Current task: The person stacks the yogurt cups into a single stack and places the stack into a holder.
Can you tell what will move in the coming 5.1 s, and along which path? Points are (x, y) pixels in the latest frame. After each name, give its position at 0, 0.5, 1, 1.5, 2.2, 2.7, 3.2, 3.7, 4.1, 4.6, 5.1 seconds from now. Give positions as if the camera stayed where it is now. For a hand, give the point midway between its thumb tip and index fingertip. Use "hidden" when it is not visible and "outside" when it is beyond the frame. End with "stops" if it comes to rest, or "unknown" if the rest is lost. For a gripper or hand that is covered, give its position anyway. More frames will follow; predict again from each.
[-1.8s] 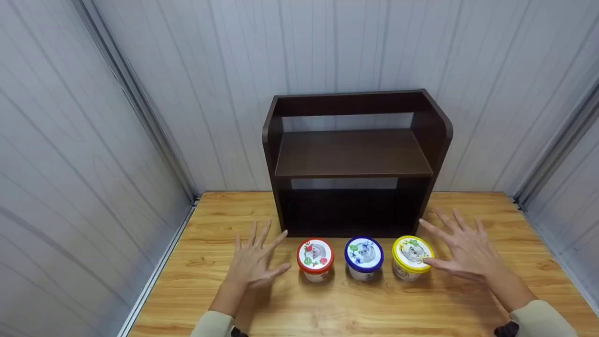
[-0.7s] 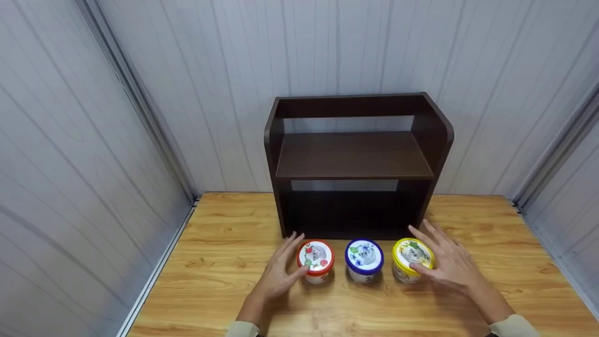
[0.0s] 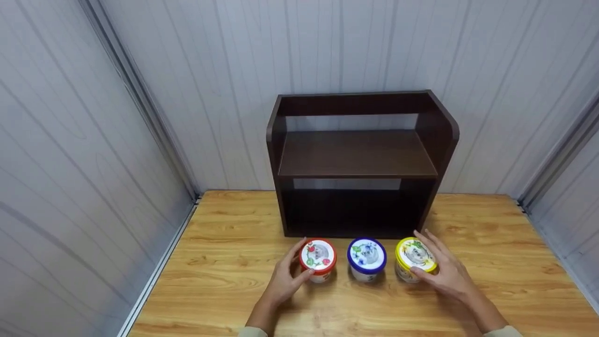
yogurt cup with yellow lid: (416, 259) (416, 260) (415, 260) (415, 258) (412, 238) (402, 223) (385, 219) (364, 225) (352, 228) (337, 231) (328, 237)
right hand: (409, 248) (409, 254) (406, 257) (407, 255) (404, 235) (394, 222) (378, 216) (356, 222) (343, 226) (328, 230) (320, 235)

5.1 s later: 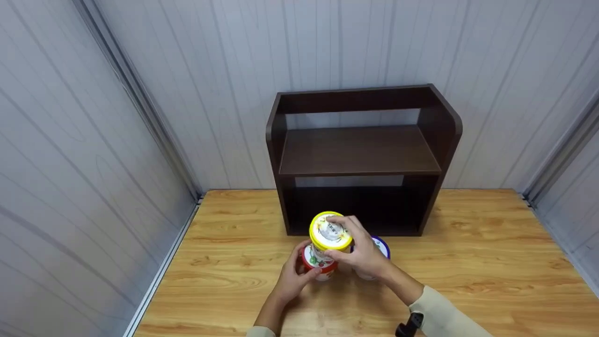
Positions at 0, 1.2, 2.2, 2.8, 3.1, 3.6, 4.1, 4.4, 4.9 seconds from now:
yogurt cup with blue lid: (378, 252) (378, 252) (378, 252) (378, 252) (378, 252) (378, 252) (378, 252) (378, 252) (365, 261)
right hand: (322, 234) (313, 238) (318, 236) (341, 231) (351, 232) (366, 233) (368, 241) (366, 247) (363, 253)

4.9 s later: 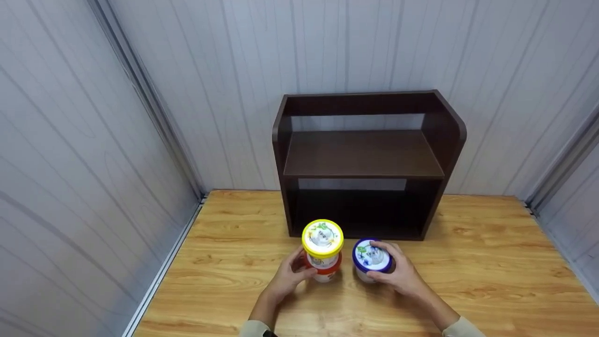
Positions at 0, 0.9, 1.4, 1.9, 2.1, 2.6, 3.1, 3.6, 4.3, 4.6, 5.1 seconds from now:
yogurt cup with blue lid: (372, 259) (372, 260) (374, 250) (373, 236) (371, 231) (365, 220) (360, 209) (349, 210) (329, 214) (326, 218) (325, 222)
right hand: (365, 256) (366, 255) (366, 246) (364, 233) (363, 228) (358, 217) (352, 208) (342, 206) (322, 211) (320, 214) (318, 217)

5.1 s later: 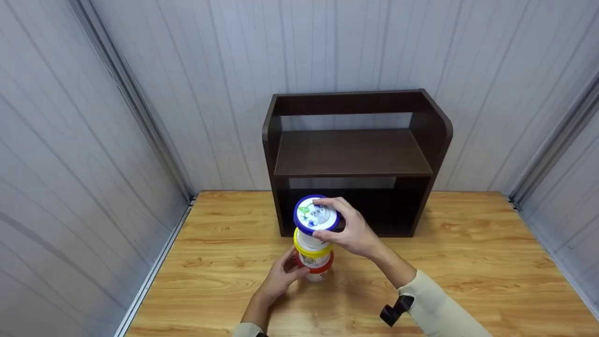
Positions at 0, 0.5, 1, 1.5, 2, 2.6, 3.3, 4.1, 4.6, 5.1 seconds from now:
right hand: (310, 216) (308, 216) (307, 216) (316, 213) (327, 214) (332, 224) (331, 235) (326, 249) (323, 252) (321, 254)

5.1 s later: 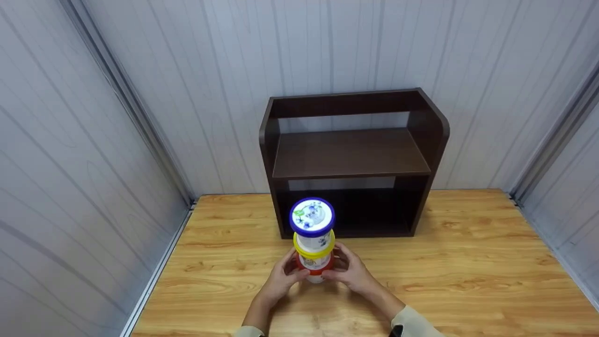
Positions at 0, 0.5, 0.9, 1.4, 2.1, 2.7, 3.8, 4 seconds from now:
left hand: (302, 254) (302, 253) (302, 253) (302, 253) (287, 243) (268, 225) (240, 171) (244, 163)

